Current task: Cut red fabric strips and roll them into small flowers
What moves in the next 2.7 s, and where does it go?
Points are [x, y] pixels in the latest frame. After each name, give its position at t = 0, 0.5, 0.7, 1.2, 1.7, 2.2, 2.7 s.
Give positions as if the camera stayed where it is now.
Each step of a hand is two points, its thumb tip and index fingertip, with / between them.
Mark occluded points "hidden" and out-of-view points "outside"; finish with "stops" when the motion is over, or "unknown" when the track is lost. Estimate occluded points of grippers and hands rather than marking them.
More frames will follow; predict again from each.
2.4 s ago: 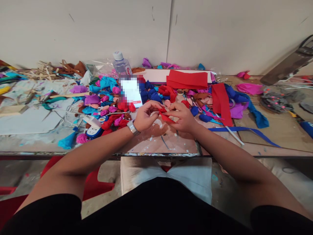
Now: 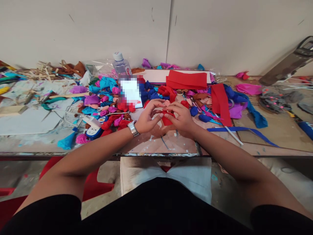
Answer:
right hand: [164, 115]/[161, 111] [165, 115]/[163, 108] [166, 114]/[164, 109] [167, 113]/[166, 112] [167, 111]/[167, 110] [166, 115]/[161, 110] [168, 111]/[169, 107]

